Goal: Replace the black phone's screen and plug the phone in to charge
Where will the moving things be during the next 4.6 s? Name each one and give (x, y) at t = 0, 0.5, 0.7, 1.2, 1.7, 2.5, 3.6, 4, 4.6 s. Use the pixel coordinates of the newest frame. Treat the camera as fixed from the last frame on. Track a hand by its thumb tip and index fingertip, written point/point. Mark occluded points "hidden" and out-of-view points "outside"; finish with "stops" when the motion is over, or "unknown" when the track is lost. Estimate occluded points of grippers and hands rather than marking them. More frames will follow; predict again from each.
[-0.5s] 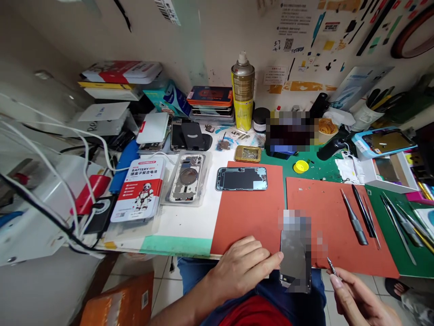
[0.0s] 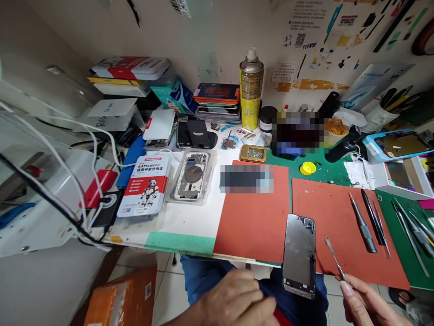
flat metal pry tool: hidden (339, 275) (338, 276) (331, 269) (326, 261) (320, 256) (320, 257) (319, 256) (318, 254)

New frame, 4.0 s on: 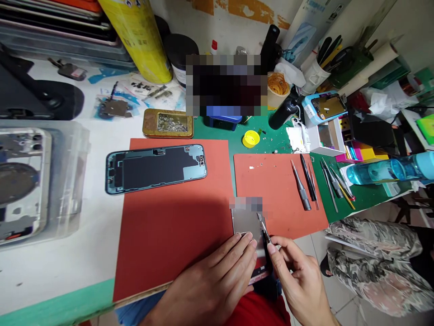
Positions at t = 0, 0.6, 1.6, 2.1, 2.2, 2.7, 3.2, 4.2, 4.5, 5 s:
right hand: (268, 252)/(264, 247) (269, 249)/(264, 247) (267, 249)/(262, 252) (266, 248)/(261, 250) (265, 249)/(260, 251) (263, 249)/(256, 249) stops

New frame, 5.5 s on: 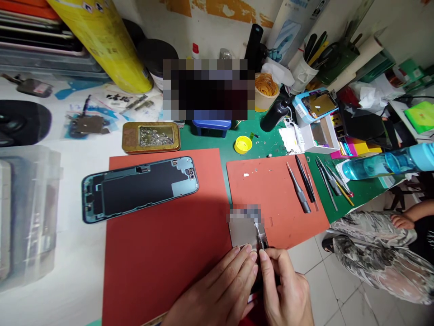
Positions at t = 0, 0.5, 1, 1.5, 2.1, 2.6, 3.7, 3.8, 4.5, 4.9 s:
flat metal pry tool: (261, 242) (261, 242) (261, 242) (261, 241) (267, 240) (275, 230) (277, 227) (277, 227) (279, 212) (277, 212)
right hand: (265, 260)/(258, 259) (265, 257)/(259, 260) (265, 261)/(259, 261) (266, 257)/(258, 258) (273, 252)/(269, 258) (282, 236)/(280, 242) (283, 234)/(280, 241) (282, 234)/(281, 241) (287, 216)/(286, 217) (286, 214)/(285, 216)

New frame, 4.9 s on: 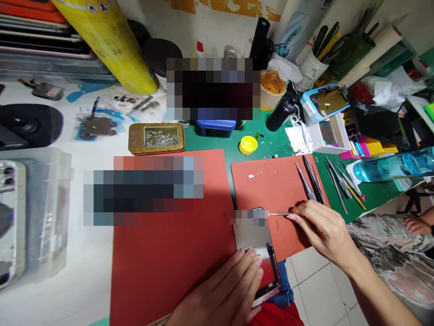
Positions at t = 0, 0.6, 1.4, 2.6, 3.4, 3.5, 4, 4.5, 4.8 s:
flat metal pry tool: (283, 215) (282, 213) (282, 214) (288, 221) (282, 224) (282, 224) (279, 227) stops
right hand: (293, 217)/(292, 219) (292, 216)/(289, 220) (294, 216)/(290, 222) (300, 226)/(294, 223) (292, 229)/(287, 227) (291, 230)/(286, 227) (290, 235)/(284, 229) (289, 236)/(283, 230) (293, 237)/(286, 232)

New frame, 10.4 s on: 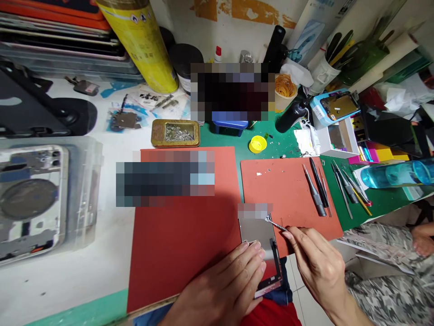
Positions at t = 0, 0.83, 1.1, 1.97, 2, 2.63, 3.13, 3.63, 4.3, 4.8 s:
phone screen with silver backplate: (260, 247) (265, 257) (269, 264) outside outside outside (244, 324) outside outside outside
flat metal pry tool: (283, 228) (317, 242) (308, 275) outside outside (306, 204) (308, 182) (307, 194) stops
thin metal pick: (326, 193) (326, 193) (326, 193) (326, 193) (326, 193) (326, 193) (326, 193) (324, 183) (340, 189) (330, 222)
left hand: (263, 290)/(265, 265) (262, 306)/(270, 277) outside/(280, 300) (219, 321)/(246, 252) (219, 322)/(246, 252) (221, 314)/(246, 251) (235, 283)/(242, 237) (217, 294)/(247, 246) (187, 322)/(234, 260) outside/(236, 266)
right hand: (291, 236)/(285, 232) (311, 253)/(301, 252) (290, 279)/(273, 274) outside outside (304, 212)/(296, 213) (317, 191)/(309, 189) (330, 196)/(323, 186) (356, 208)/(350, 204) (328, 221)/(329, 210)

